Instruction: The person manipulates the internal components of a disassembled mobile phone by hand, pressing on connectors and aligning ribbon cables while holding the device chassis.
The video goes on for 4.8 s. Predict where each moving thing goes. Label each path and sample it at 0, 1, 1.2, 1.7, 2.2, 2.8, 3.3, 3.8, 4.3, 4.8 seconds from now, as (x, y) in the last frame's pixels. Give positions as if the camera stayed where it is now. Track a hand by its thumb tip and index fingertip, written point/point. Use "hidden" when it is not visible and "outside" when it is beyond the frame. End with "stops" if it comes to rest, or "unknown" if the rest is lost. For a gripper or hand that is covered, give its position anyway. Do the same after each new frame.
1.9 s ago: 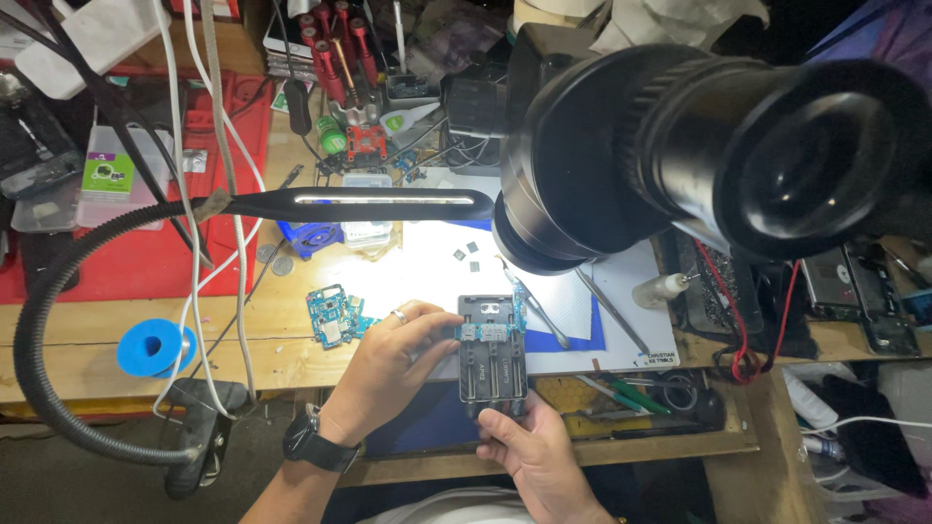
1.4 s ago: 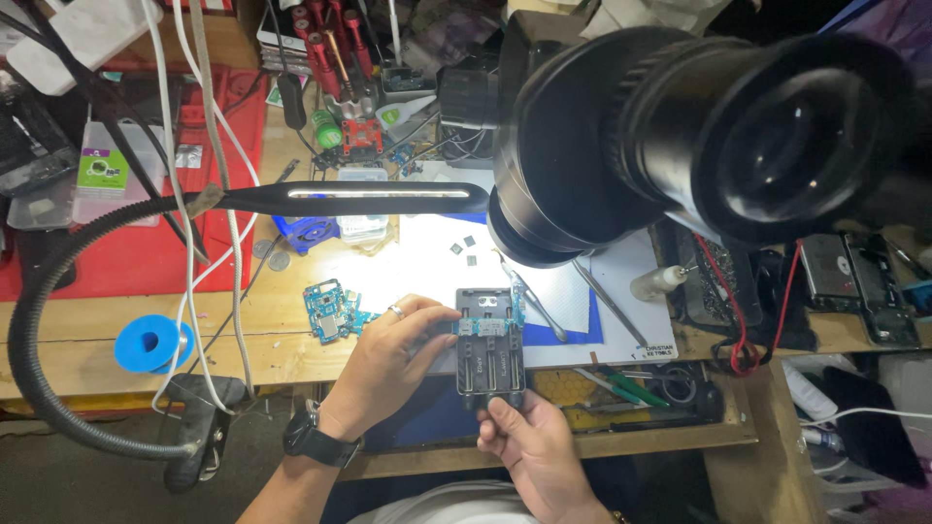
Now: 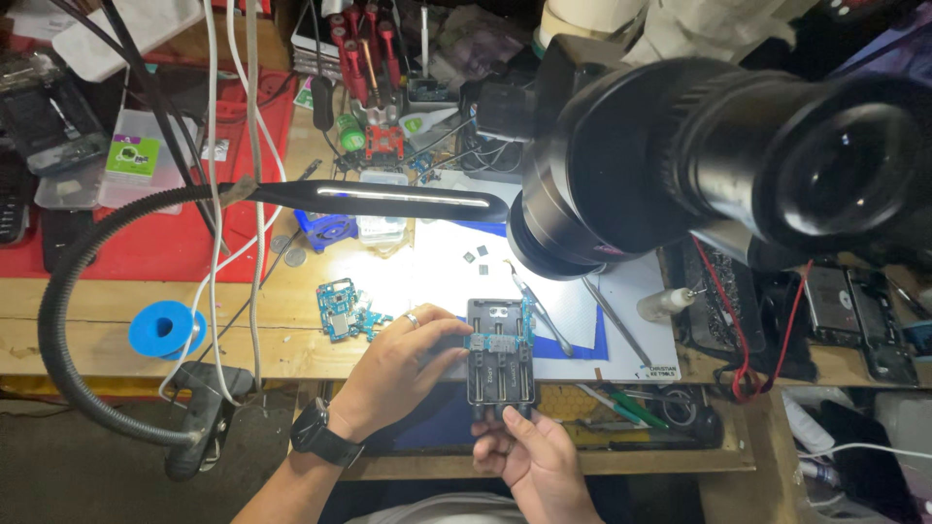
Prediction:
blue L-shaped phone motherboard: (502, 341) (505, 337) (504, 337) (500, 336) (491, 346) (484, 347) stops
left hand: (461, 354)/(465, 332) (461, 354)/(465, 328) (460, 352)/(464, 329) (460, 359)/(462, 334) (454, 377)/(451, 351) (448, 378)/(445, 354) (449, 380)/(446, 354) (450, 380)/(445, 357) stops
right hand: (515, 410)/(493, 408) (521, 400)/(516, 402) (536, 402)/(510, 406) (542, 395)/(513, 403) (535, 395)/(528, 401) (546, 392)/(524, 409) (545, 398)/(533, 407) (524, 412)/(518, 410) (521, 407)/(506, 410) (526, 407)/(499, 422)

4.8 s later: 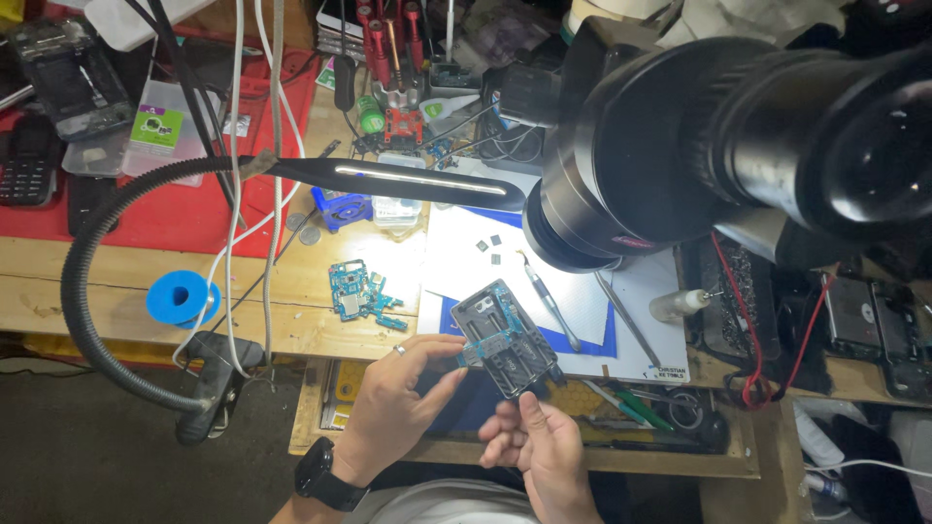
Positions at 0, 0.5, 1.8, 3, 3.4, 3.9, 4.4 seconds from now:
right hand: (531, 399)/(503, 412) (534, 388)/(495, 411) (556, 383)/(544, 381) (553, 381)/(563, 367) stops

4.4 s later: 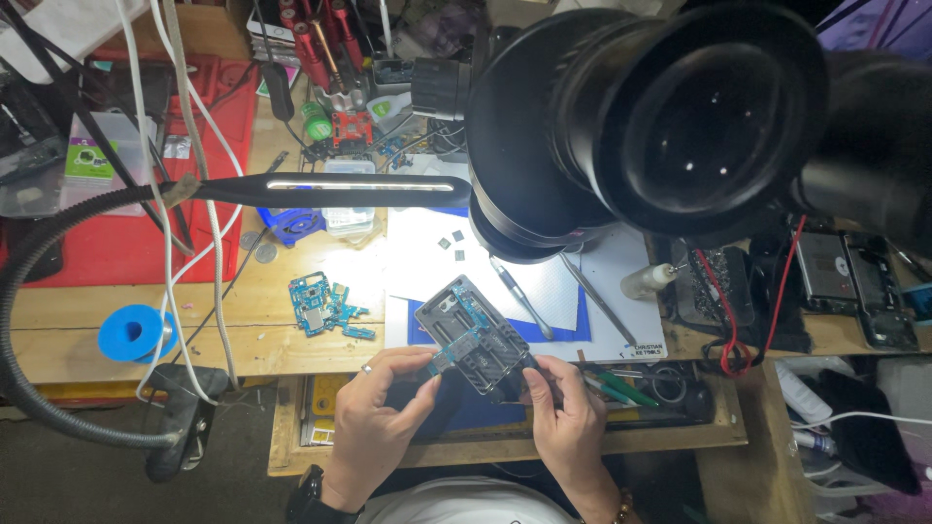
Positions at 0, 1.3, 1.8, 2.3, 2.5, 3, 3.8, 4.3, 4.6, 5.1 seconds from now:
right hand: (528, 373)/(537, 360) (520, 376)/(531, 364) (519, 375)/(530, 362) (519, 376)/(531, 363) (519, 376)/(530, 363) (519, 376)/(530, 363) (522, 376)/(533, 364) (506, 391)/(502, 386) (513, 384)/(496, 391) (515, 376)/(493, 390)

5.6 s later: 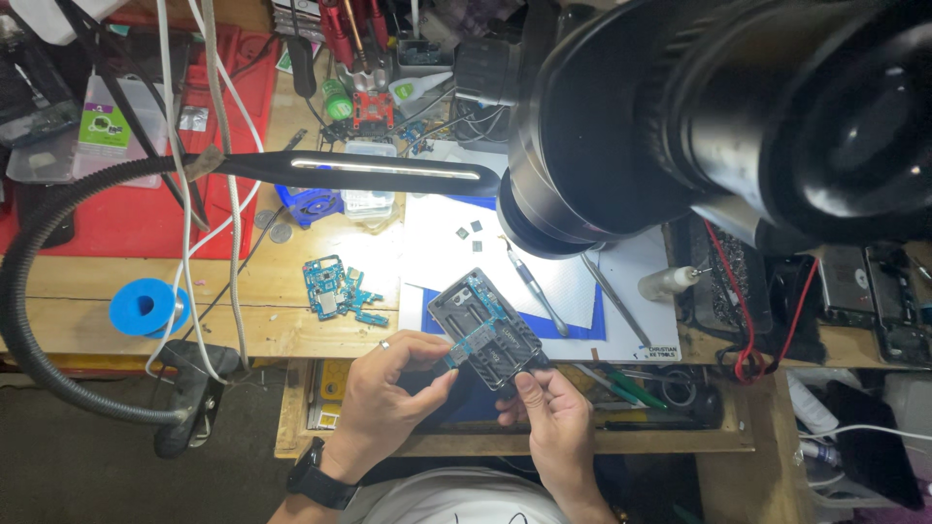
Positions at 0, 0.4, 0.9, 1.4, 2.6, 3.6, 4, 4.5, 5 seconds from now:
black metal circuit board holder: (486, 332) (488, 331) (487, 332) (488, 339) (464, 339) (491, 334) stops
blue L-shaped phone motherboard: (478, 338) (479, 338) (480, 337) (479, 344) (457, 343) (484, 341) stops
left hand: (452, 376)/(441, 354) (453, 378)/(443, 354) (452, 376)/(441, 352) (450, 384)/(441, 357) (432, 388)/(419, 363) (457, 382)/(446, 358) (456, 380)/(445, 358) (458, 388)/(441, 366) (464, 395)/(447, 369)
right hand: (521, 378)/(510, 383) (534, 378)/(515, 384) (522, 386)/(511, 410) (514, 401)/(512, 410) (510, 383)/(510, 381) (514, 395)/(505, 389) (525, 383)/(506, 403) (459, 391)/(504, 312) (473, 381)/(501, 320)

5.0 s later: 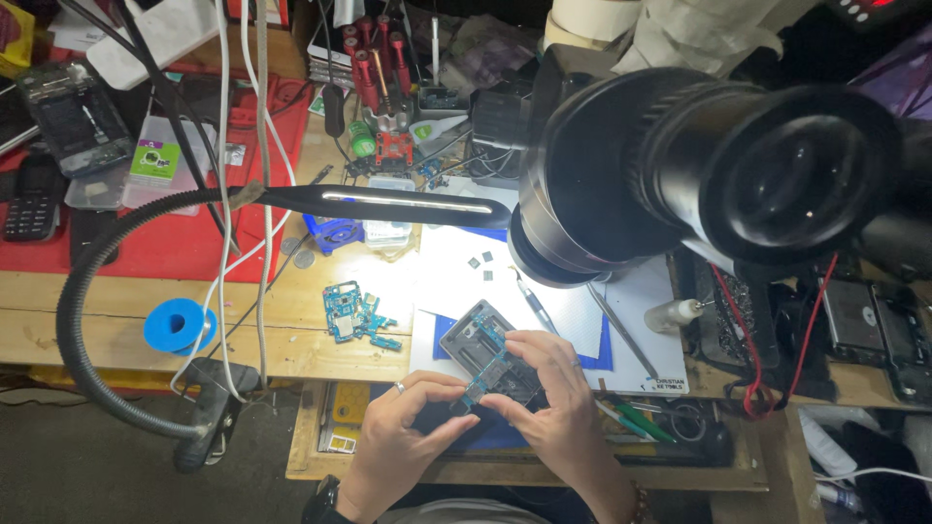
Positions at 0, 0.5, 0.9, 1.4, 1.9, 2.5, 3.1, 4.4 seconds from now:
left hand: (473, 420)/(457, 394) (474, 431)/(455, 398) (475, 434)/(456, 399) (468, 437)/(461, 401) (458, 435)/(463, 397) (455, 366)/(464, 337) (482, 339)/(493, 322) (485, 336)/(496, 321)
right hand: (482, 406)/(509, 346) (484, 406)/(513, 344) (481, 412)/(515, 340) (474, 429)/(515, 342) (462, 435)/(516, 340) (462, 430)/(513, 338) (468, 426)/(515, 335) (533, 424)/(530, 411)

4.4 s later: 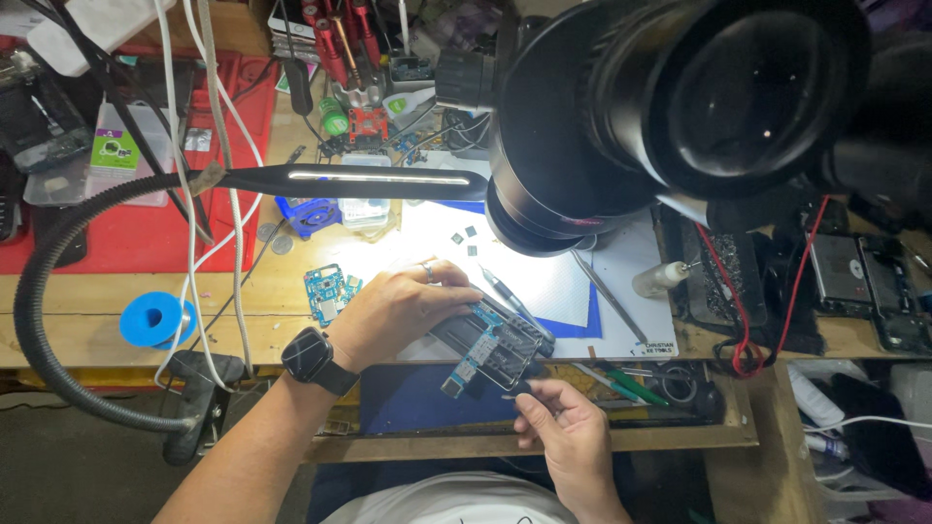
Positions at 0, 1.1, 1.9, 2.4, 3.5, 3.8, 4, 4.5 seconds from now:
right hand: (523, 400)/(520, 387) (562, 361)/(565, 349) (546, 359)/(559, 342) (541, 372)/(535, 368) (542, 370)/(529, 380) (537, 373)/(529, 377) stops

